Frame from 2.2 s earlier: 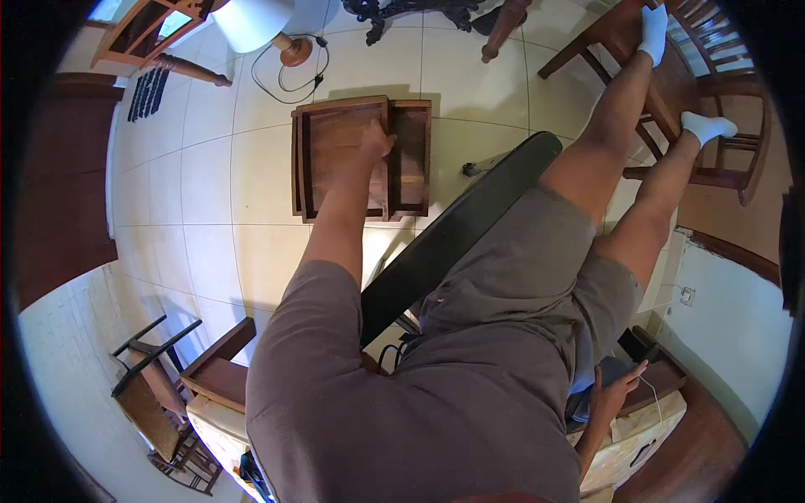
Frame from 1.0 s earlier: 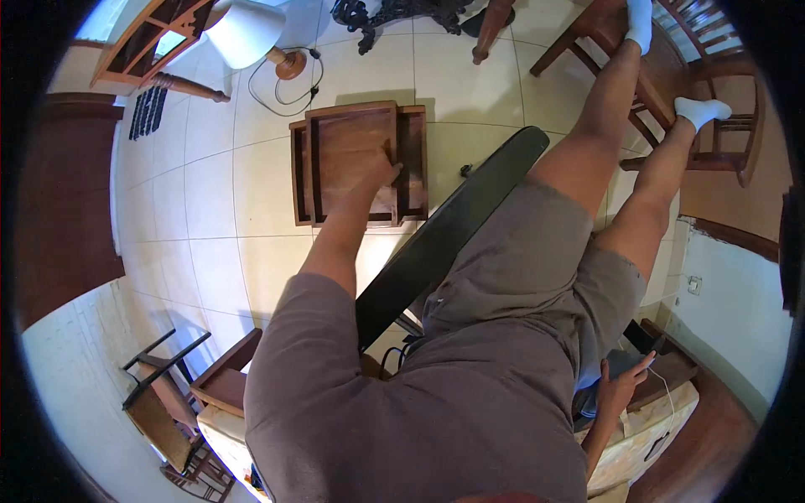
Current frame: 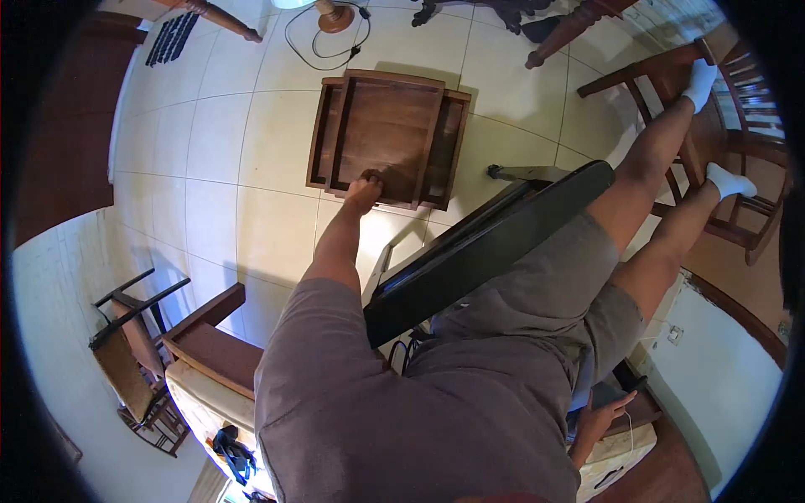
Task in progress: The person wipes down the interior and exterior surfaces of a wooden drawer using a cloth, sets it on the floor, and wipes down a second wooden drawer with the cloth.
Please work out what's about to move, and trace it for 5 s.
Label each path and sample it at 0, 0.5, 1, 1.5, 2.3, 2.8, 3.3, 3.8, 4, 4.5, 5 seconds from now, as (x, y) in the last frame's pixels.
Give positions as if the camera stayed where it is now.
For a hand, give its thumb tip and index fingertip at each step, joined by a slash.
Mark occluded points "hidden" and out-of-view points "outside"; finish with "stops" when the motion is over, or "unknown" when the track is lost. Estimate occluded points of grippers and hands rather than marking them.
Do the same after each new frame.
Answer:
brown wooden drawer: (385, 136) (379, 140) (378, 139) (380, 136) (385, 118) stops
wooden drawer with round knob: hidden hidden hidden hidden hidden (613, 308) (613, 308) (612, 304) (621, 309) (635, 331) (695, 366)
left hand: (373, 193)/(375, 189) (370, 198)/(372, 192) (363, 193)/(367, 188) (370, 195)/(375, 189) (387, 191)/(393, 168) (610, 148)/(599, 157) (633, 184)/(603, 179) (614, 161)/(593, 166) (618, 164)/(593, 164) (619, 179)/(611, 181) (632, 212)/(648, 188)
right hand: (592, 395)/(640, 391) (592, 395)/(639, 392) (593, 393)/(641, 391) (594, 393)/(640, 392) (594, 396)/(637, 395) (631, 369)/(626, 370) (573, 328)/(572, 336) (581, 333)/(578, 334) (596, 339)/(592, 341) (649, 356)/(644, 361) (710, 395)/(723, 387)

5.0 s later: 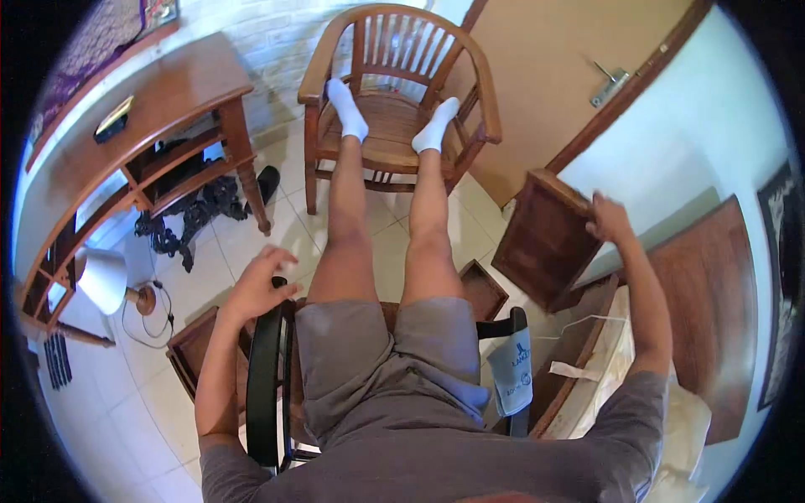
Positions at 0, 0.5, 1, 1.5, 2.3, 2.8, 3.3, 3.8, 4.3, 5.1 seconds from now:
wooden drawer with round knob: (548, 240) (552, 242) (446, 305) (417, 303) (416, 309) (409, 306) (426, 316) (426, 316) (402, 301) (401, 313)
blue printed cloth: (512, 372) (512, 372) (512, 372) (512, 372) (512, 372) (517, 369) (514, 324) (449, 298) (405, 297) (410, 313)
left hand: (298, 284)/(292, 262) (493, 255)/(477, 199) (430, 295)/(444, 250) (297, 250)/(337, 252) (330, 305)/(320, 250) (339, 311)/(323, 257) (511, 340)/(528, 298) (410, 308)/(411, 280) (342, 257)/(330, 231) (344, 249)/(338, 234)
right hand: (590, 225)/(592, 205) (591, 169)/(581, 146) (406, 252)/(402, 251) (331, 255)/(330, 251) (492, 287)/(493, 260) (523, 346)/(524, 339) (535, 335)/(561, 327) (483, 300)/(505, 294) (457, 258)/(473, 238) (417, 329)/(418, 297)

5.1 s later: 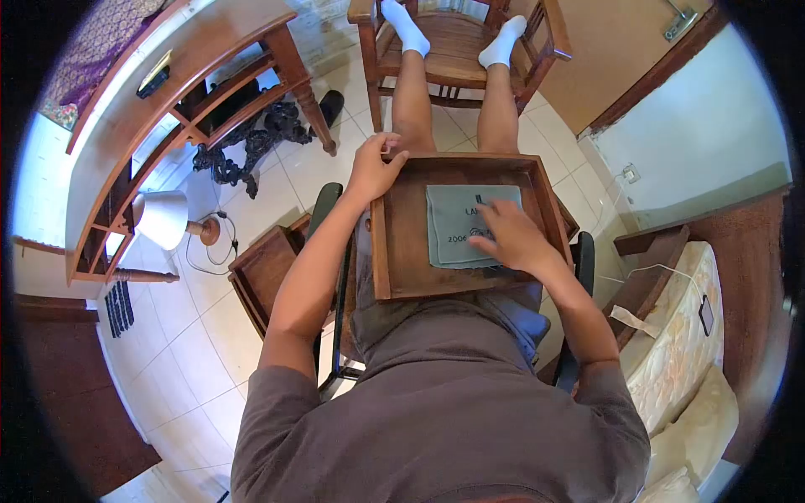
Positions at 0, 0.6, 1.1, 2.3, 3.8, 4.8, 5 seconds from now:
blue printed cloth: (473, 226) (478, 226) (479, 208) (445, 225) (512, 214) (436, 220) (438, 248)
left hand: (403, 154)/(397, 139) (439, 194)/(433, 181) (446, 173)/(443, 165) (402, 140)/(399, 141) (404, 148)/(403, 146) (396, 144)/(399, 141) (396, 146)/(397, 142)
right hand: (477, 241)/(481, 207) (510, 189)/(509, 184) (528, 190)/(532, 183) (421, 254)/(416, 205) (490, 204)/(519, 172) (398, 239)/(393, 195) (403, 280)/(389, 242)

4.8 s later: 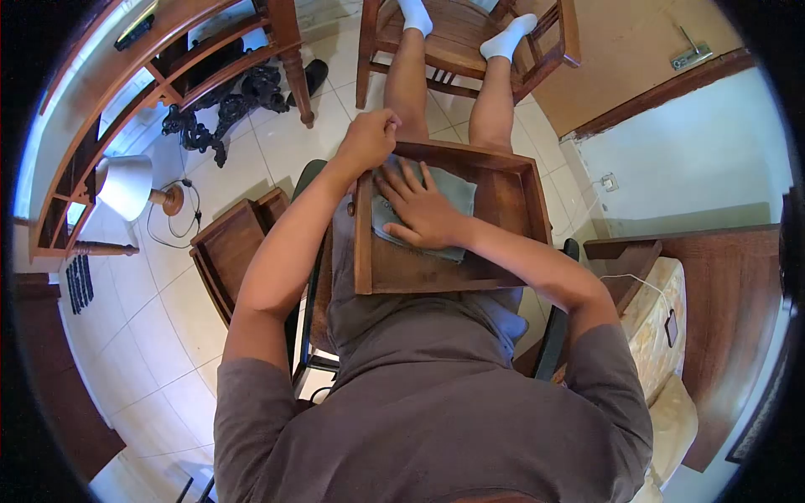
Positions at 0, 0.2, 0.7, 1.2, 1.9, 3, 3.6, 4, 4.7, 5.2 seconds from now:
blue printed cloth: (423, 210) (423, 240) (425, 265) (467, 217) (505, 220) (480, 252) (378, 267) (368, 160) (394, 143) (409, 145)
left hand: (392, 124)/(395, 122) (391, 127)/(393, 122) (392, 126)/(393, 124) (391, 124)/(393, 120) (395, 127)/(396, 124) (396, 127)/(398, 123) (394, 109)/(399, 118) (349, 71)/(366, 91) (327, 71)/(352, 85) (355, 74)/(346, 75)
right hand: (386, 228)/(383, 180) (391, 275)/(375, 230) (402, 306)/(382, 279) (452, 236)/(453, 190) (498, 224)/(504, 188) (497, 273)/(488, 270) (371, 325)/(350, 285) (350, 195)/(350, 158) (383, 173)/(377, 139) (391, 157)/(379, 122)

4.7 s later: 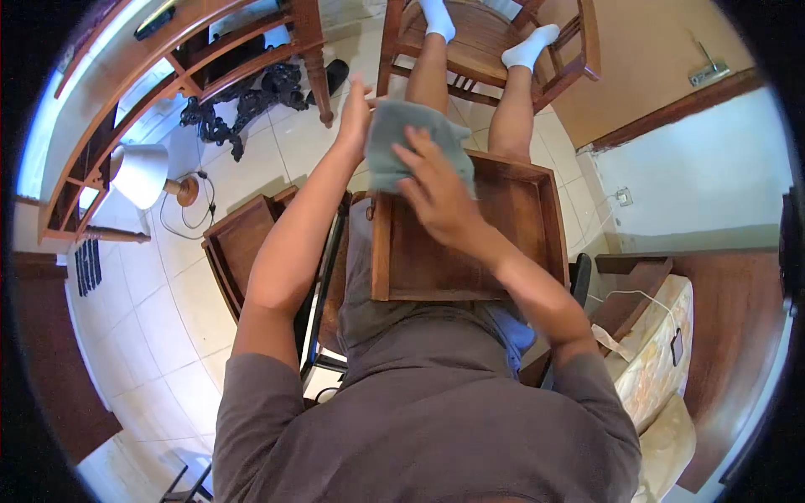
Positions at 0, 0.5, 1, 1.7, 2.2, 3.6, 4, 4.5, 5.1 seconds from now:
blue printed cloth: (416, 150) (430, 151) (521, 170) (422, 147) (531, 173) (398, 260) (390, 193) (377, 259) (510, 281)
left hand: (351, 72)/(375, 88) (379, 78)/(369, 77) (428, 124)/(400, 100) (427, 122)/(396, 99) (437, 130)/(407, 104) (434, 130)/(409, 109) (384, 71)/(414, 105) (395, 78)/(414, 108) (436, 129)/(422, 123)
right hand: (404, 179)/(399, 144) (410, 163)/(400, 127) (521, 190)/(528, 155) (440, 167)/(416, 151) (537, 205)/(529, 193) (394, 278)/(382, 255) (368, 205)/(389, 169) (381, 309)/(367, 268) (482, 312)/(509, 296)

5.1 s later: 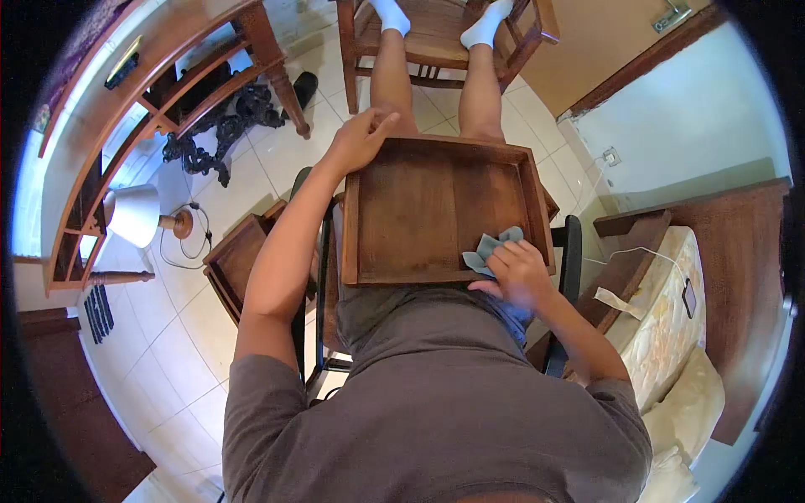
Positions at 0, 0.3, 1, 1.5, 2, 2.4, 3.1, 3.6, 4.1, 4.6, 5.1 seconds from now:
wooden drawer with round knob: (444, 210) (456, 199) (469, 154) (475, 157) (469, 135) (459, 143) (473, 153) (486, 157) (504, 145) stops
blue printed cloth: (494, 253) (523, 218) (564, 87) (694, 110) (530, 132) (524, 130) (406, 114) (570, 135) (454, 129) (540, 137) (455, 134)
left hand: (395, 119)/(384, 117) (389, 102)/(392, 93) (343, 43)/(365, 74) (375, 76)/(366, 82) outside/(615, 434) unknown
right hand: (471, 289)/(496, 269) (494, 246)/(528, 232) (568, 69)/(565, 75) (716, 144)/(720, 113) (495, 176)/(510, 94) (497, 161)/(528, 94) (323, 156)/(345, 79) (513, 145)/(551, 94) (375, 173)/(382, 119) (462, 161)/(505, 103) (382, 175)/(397, 116)

